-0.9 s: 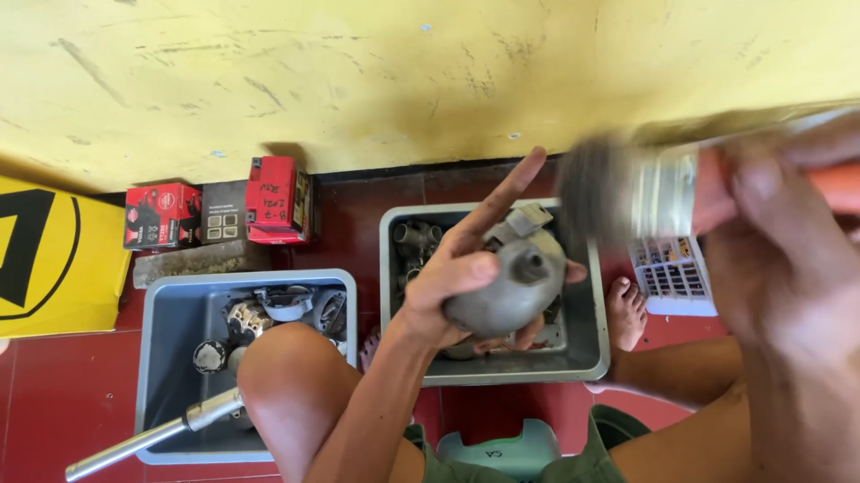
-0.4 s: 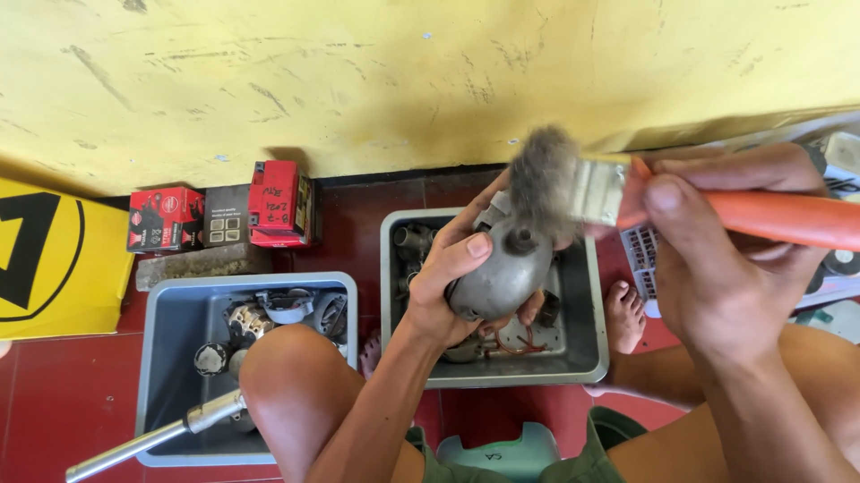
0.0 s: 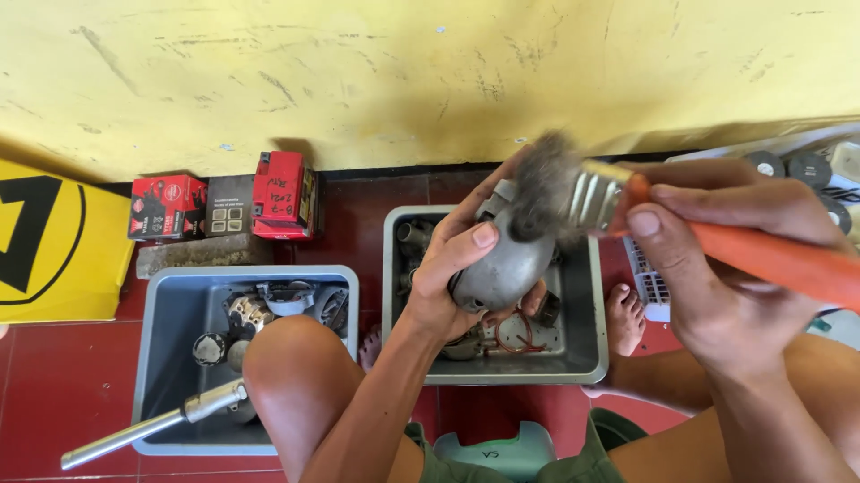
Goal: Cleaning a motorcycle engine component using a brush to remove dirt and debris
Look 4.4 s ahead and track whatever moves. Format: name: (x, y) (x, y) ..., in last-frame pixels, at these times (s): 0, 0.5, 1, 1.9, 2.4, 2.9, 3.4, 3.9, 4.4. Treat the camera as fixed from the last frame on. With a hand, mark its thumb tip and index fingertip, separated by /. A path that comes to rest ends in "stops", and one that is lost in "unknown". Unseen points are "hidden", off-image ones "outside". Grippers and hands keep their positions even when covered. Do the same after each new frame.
grey metal engine component: (504, 252) (503, 241) (473, 213) (431, 227) (439, 227) (411, 208) (441, 219) (460, 239) (441, 212)
orange-handled paintbrush: (679, 225) (695, 222) (646, 221) (561, 232) (554, 231) (545, 244) (565, 233) (559, 249) (604, 230)
left hand: (492, 234)/(531, 158) (486, 211)/(504, 147) (444, 178)/(458, 162) (380, 195)/(428, 179) (385, 192)/(435, 176) (357, 177)/(404, 152) (377, 184)/(430, 164) (390, 196)/(457, 169) (368, 183)/(441, 162)
right hand: (641, 219)/(676, 204) (628, 198)/(654, 189) (616, 220)/(599, 201) (568, 212)/(550, 219) (564, 216)/(550, 224) (543, 230)/(522, 227) (560, 215)/(536, 198) (550, 228)/(536, 208) (560, 234)/(554, 205)

